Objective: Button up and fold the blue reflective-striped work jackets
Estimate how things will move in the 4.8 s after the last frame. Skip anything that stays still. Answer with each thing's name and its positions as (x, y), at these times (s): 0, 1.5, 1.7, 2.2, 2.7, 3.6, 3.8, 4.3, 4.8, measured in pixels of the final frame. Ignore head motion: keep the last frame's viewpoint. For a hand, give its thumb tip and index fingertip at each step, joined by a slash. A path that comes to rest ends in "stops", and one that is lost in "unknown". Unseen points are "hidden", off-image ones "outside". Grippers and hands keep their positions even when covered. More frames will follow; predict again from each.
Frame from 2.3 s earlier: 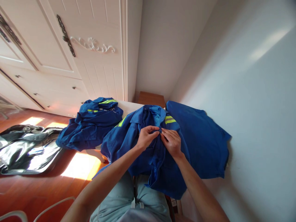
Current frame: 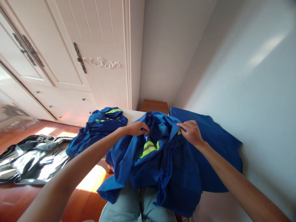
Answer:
left hand: (147, 134)/(149, 135) (152, 135)/(153, 132) (153, 134)/(154, 130) (150, 131)/(151, 130) (157, 129)/(155, 129) (154, 128)/(154, 129) (158, 135)/(152, 132) (156, 134)/(156, 132) (155, 134)/(156, 131)
right hand: (181, 126)/(175, 126) (169, 130)/(173, 119) (162, 133)/(165, 120) (160, 128)/(161, 124) (160, 126)/(159, 120) (158, 129)/(154, 126) (157, 129)/(152, 127) (161, 128)/(158, 126) (157, 129)/(153, 128)

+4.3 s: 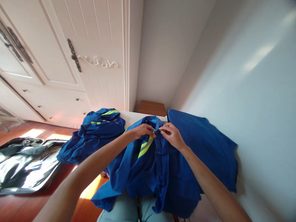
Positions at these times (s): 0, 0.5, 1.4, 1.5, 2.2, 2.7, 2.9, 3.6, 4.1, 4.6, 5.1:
left hand: (156, 138)/(156, 135) (155, 137)/(155, 134) (153, 136)/(157, 136) (153, 134)/(155, 135) (156, 132)/(154, 131) (154, 132)/(152, 132) (155, 132)/(152, 132) (155, 134)/(151, 129) (157, 135)/(150, 130) (153, 136)/(155, 131) (154, 137)/(153, 130)
right hand: (161, 131)/(158, 129) (157, 132)/(153, 131) (162, 132)/(159, 133) (162, 132)/(159, 132) (157, 132)/(153, 131) (156, 132)/(153, 132) (156, 133)/(152, 132) (158, 135)/(153, 132) (158, 134)/(157, 129) (157, 134)/(156, 132) (155, 133)/(155, 133)

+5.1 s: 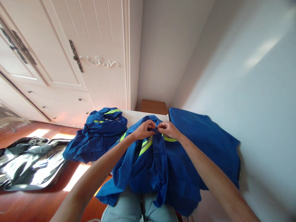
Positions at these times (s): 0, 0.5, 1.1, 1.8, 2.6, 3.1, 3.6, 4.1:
blue work jacket with reflective stripes: (154, 160) (154, 162) (154, 161) (155, 162) (154, 160) (156, 144) (151, 153) (151, 152)
left hand: (156, 135)/(155, 127) (158, 137)/(156, 129) (143, 134)/(144, 130) (141, 122)/(143, 124) unknown
right hand: (157, 130)/(157, 131) (158, 133)/(158, 134) (162, 134)/(158, 130) (165, 127)/(157, 125) (157, 123)/(161, 120) (167, 95)/(170, 93) (165, 122)/(159, 115) (159, 114)/(157, 116)

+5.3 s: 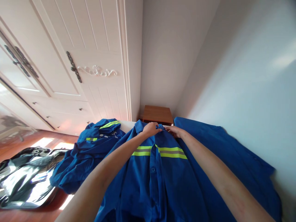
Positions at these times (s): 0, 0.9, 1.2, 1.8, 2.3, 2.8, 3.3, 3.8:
blue work jacket with reflective stripes: (153, 176) (153, 175) (153, 175) (152, 174) (152, 177) (151, 186) (151, 192) (149, 192)
left hand: (161, 129)/(158, 127) (147, 131)/(148, 132) (150, 130)/(150, 132) (152, 146)/(155, 143) (153, 148)/(152, 145) (162, 207)/(157, 200) (150, 208)/(146, 203) (150, 213)/(150, 213)
right hand: (163, 127)/(163, 130) (157, 136)/(155, 135) (152, 136)/(153, 134) (154, 133)/(154, 130) (178, 148)/(179, 138) (168, 201)/(167, 184) (168, 200)/(168, 183) (148, 169)/(149, 159)

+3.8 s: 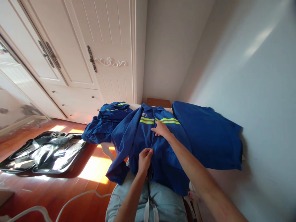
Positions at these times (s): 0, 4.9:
blue work jacket with reflective stripes: (153, 141) (150, 130)
left hand: (154, 149)/(153, 153) (145, 99)/(147, 95)
right hand: (152, 129)/(152, 125) (169, 102)/(165, 100)

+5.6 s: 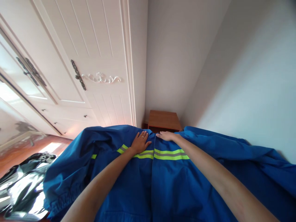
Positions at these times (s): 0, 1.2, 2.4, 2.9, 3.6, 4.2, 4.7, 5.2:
blue work jacket with reflective stripes: (153, 182) (153, 179) (153, 185) (153, 192) (154, 207) (155, 219) (155, 213) outside
left hand: (151, 142)/(149, 134) (148, 140)/(147, 134) (150, 140)/(148, 134) (147, 136)/(147, 134) outside outside outside outside
right hand: (155, 133)/(158, 132) (156, 123)/(159, 123) (156, 136)/(156, 138) (153, 142)/(151, 137) outside outside outside outside

